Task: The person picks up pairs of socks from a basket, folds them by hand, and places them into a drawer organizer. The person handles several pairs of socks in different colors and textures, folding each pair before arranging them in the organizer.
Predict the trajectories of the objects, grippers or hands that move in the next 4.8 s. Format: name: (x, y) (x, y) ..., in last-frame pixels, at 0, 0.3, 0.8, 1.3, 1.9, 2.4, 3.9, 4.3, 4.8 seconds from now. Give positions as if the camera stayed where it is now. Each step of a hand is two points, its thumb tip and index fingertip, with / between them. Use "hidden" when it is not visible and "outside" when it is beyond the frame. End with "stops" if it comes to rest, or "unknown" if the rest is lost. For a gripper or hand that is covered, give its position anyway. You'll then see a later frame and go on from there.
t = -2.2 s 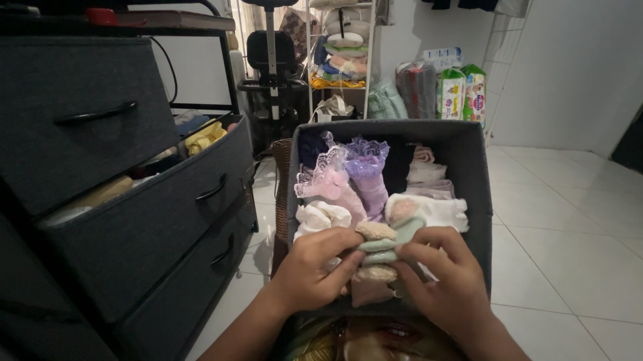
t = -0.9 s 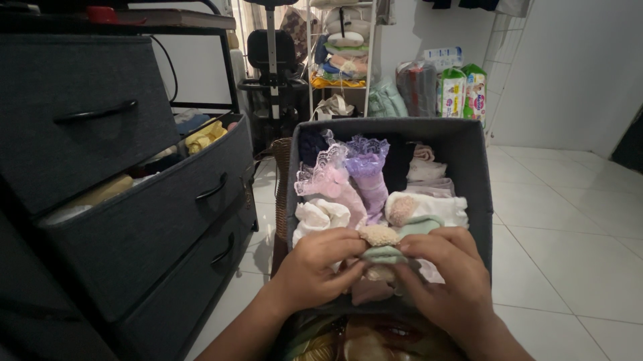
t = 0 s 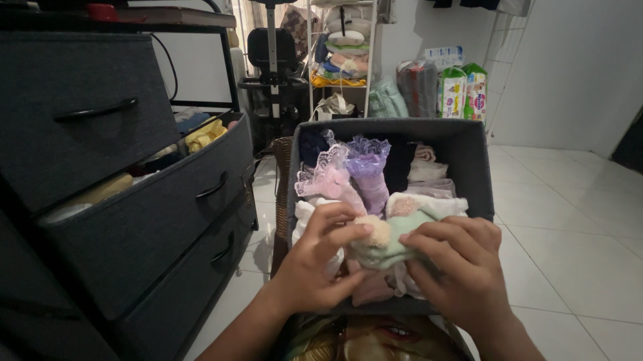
mint green sock with beige pom-pom: (392, 265) (392, 264) (404, 244) (406, 261) (404, 270) (405, 274) (403, 263) (403, 254) (409, 248)
mint green sock with beige pom-pom: (392, 241) (390, 242) (378, 223) (377, 223) (382, 228) (385, 234) (367, 221) (369, 221) (356, 218)
left hand: (369, 270)/(366, 230) (365, 261)/(372, 241) (351, 262)/(352, 238) (351, 260)/(345, 239) (356, 263)/(352, 239) (357, 268)/(352, 248) (357, 256)/(354, 228) (362, 260)/(352, 234) (348, 259)/(335, 246)
right hand: (406, 251)/(406, 241) (403, 254)/(406, 243) (415, 248)/(443, 221) (442, 265)/(429, 238) (404, 257)/(402, 241) (404, 260)/(400, 245) (405, 310)/(399, 254) (411, 265)/(410, 251) (429, 250)/(436, 231)

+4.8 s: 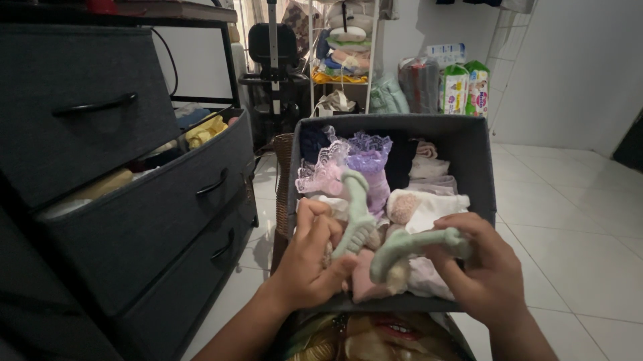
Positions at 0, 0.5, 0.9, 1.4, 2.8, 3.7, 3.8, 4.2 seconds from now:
mint green sock with beige pom-pom: (410, 246) (420, 237) (404, 244) (411, 228) (421, 227) (423, 225) (421, 226) (418, 244)
mint green sock with beige pom-pom: (358, 216) (345, 214) (357, 219) (373, 226) (369, 219) (375, 222) (373, 218) (369, 215)
left hand: (349, 257)/(336, 244) (350, 256)/(338, 251) (357, 260)/(347, 255) (362, 271)/(386, 242) (355, 265)/(366, 217) (356, 255)/(369, 217) (355, 254)/(367, 213) (356, 255)/(365, 210)
right hand: (431, 248)/(438, 229) (432, 239)/(467, 215) (420, 236)/(418, 228) (413, 242)/(412, 229) (421, 247)/(432, 220) (421, 247)/(427, 218) (421, 247)/(426, 221) (429, 252)/(428, 233)

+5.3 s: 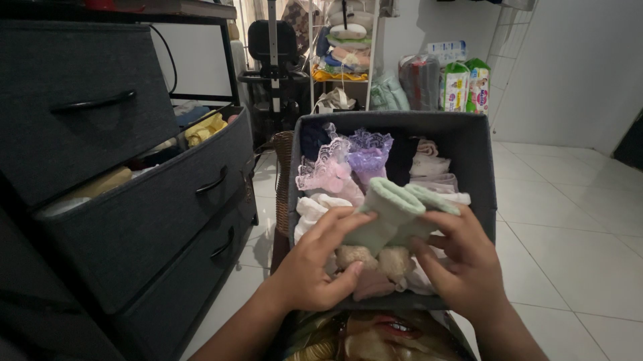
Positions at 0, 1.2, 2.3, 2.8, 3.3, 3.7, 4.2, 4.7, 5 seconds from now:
mint green sock with beige pom-pom: (415, 227) (439, 169) (427, 174) stops
mint green sock with beige pom-pom: (380, 221) (364, 212) (371, 215) (387, 256) (393, 239) (423, 198) (418, 148) (412, 145) (415, 141)
left hand: (358, 267)/(371, 219) (353, 261)/(356, 207) (359, 265)/(364, 214) (365, 262)/(364, 226) (367, 256)/(370, 247) (364, 263)/(372, 246) (366, 267)/(373, 246) stops
right hand: (415, 244)/(419, 220) (442, 191)/(471, 179) (423, 209)/(423, 178) (451, 250)/(430, 223) (403, 267)/(383, 246) (449, 222)/(426, 195) (434, 163)/(419, 141) (407, 166)/(413, 135) (421, 163)/(401, 145)

